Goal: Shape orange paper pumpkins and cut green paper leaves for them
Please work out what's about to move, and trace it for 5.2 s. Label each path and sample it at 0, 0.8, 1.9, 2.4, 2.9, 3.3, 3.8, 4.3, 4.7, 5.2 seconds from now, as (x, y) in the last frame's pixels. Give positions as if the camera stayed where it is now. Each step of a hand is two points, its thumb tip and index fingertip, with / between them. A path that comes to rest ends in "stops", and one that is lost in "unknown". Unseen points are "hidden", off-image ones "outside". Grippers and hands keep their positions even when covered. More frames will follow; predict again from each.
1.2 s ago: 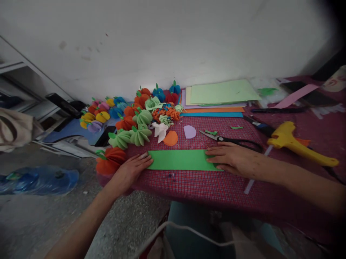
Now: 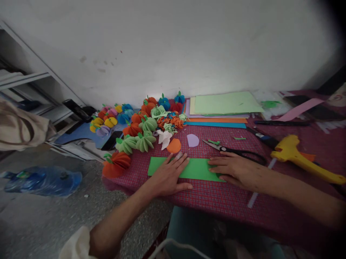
long green paper strip: (190, 168) (190, 168) (190, 168) (177, 165) (176, 165) (183, 169) (184, 169) (182, 164) (180, 167) (173, 179)
small green paper leaf cutout: (214, 142) (214, 142) (214, 142) (214, 142) (214, 142) (214, 142) (213, 143) (211, 144) (208, 148) (206, 151)
right hand: (221, 175)/(210, 173) (222, 176)/(209, 174) (226, 168)/(215, 166) (234, 180)/(219, 175) (242, 191)/(223, 183) (241, 188)/(226, 182) (223, 142)/(217, 142) (224, 147)/(226, 147) (218, 162)/(212, 156) (215, 163)/(207, 154)

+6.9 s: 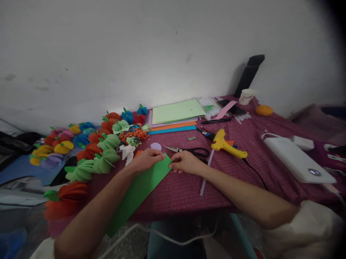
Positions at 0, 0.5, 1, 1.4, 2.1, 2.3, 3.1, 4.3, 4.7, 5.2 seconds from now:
long green paper strip: (141, 189) (141, 186) (140, 189) (141, 190) (144, 190) (145, 192) (149, 191) (147, 194) (143, 193) (143, 186)
black-handled scissors: (189, 151) (189, 151) (189, 151) (189, 151) (189, 151) (189, 151) (189, 151) (189, 151) (189, 151) (178, 150)
small green paper leaf cutout: (168, 163) (168, 161) (167, 161) (164, 153) (164, 152) (165, 152) (167, 152) (168, 158) (169, 164) (167, 173)
left hand: (165, 156)/(158, 163) (165, 156)/(161, 162) (164, 157)/(161, 160) (158, 148)/(156, 151) (158, 149)/(155, 152) (159, 149)/(156, 152) (159, 150)/(156, 153) (164, 159)/(167, 160) (160, 158)/(161, 159) (157, 155)/(159, 157)
right hand: (170, 166)/(170, 166) (171, 168)/(173, 170) (171, 168)/(172, 169) (167, 157)/(171, 154) (171, 159)/(168, 158) (170, 158)/(172, 155) (172, 155)/(174, 150) (171, 159)/(170, 154) (173, 161)/(167, 162) (198, 158)/(191, 154)

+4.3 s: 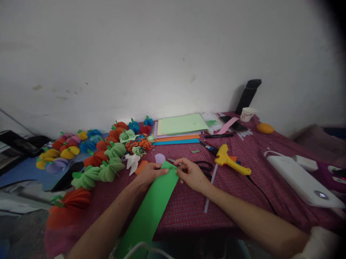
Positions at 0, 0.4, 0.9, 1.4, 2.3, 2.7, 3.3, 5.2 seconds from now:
long green paper strip: (151, 206) (147, 205) (147, 197) (152, 191) (160, 185) (157, 186) (157, 190) (156, 189)
black-handled scissors: (197, 165) (197, 165) (186, 164) (192, 161) (165, 145) (166, 152) (170, 154) (190, 171)
small green paper leaf cutout: (173, 170) (174, 176) (172, 185) stops
left hand: (169, 171)/(172, 172) (166, 169)/(166, 171) (163, 166)/(164, 168) (165, 160)/(166, 167) (171, 162)/(172, 171) (166, 159)/(170, 166) (163, 155)/(169, 164) (167, 163)/(171, 166)
right hand: (176, 171)/(175, 166) (178, 173)/(172, 174) (202, 172)/(195, 168) (202, 170)/(198, 163) (170, 157)/(171, 147) (173, 164)/(175, 152) (174, 164)/(179, 153) (202, 184)/(192, 172)

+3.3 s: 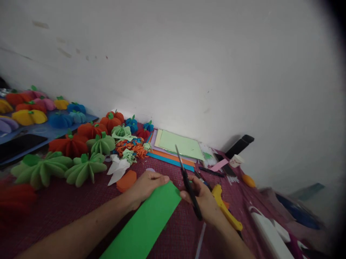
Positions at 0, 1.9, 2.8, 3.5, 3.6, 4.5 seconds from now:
long green paper strip: (147, 224) (148, 223) (150, 221) (153, 219) (153, 219) (154, 221)
black-handled scissors: (188, 184) (205, 215) (210, 214) (213, 215) stops
left hand: (170, 178)/(169, 190) (173, 190)/(172, 194) (174, 192)/(172, 196) (176, 190)/(174, 196) stops
right hand: (180, 194)/(184, 181) (210, 236)/(193, 210) (212, 236)/(193, 209) (214, 238)/(196, 210) (215, 238)/(198, 213) (215, 239)/(197, 218)

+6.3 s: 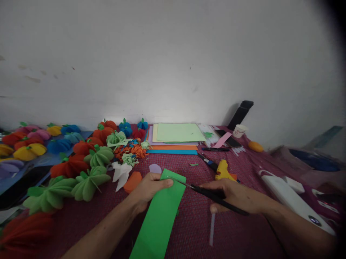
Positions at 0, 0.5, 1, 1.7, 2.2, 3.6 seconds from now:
black-handled scissors: (205, 193) (204, 193) (203, 194) (202, 195) (202, 194) (183, 170)
right hand: (213, 214)/(198, 198) (212, 216)/(197, 198) (209, 216)/(194, 196) (206, 214)/(197, 203) (207, 215)/(196, 202) (177, 186)/(179, 175)

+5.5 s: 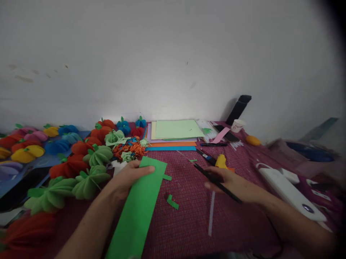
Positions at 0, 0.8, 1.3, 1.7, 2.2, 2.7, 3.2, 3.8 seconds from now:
long green paper strip: (138, 207) (146, 208) stops
black-handled scissors: (208, 176) (202, 187) (200, 189) (200, 189) stops
left hand: (157, 170)/(158, 172) (164, 173)/(164, 177) (165, 174)/(164, 178) stops
right hand: (206, 185)/(200, 175) (207, 202)/(194, 190) (202, 203)/(191, 195) (201, 203)/(189, 192) (203, 204)/(190, 194) (203, 204)/(190, 194) unknown

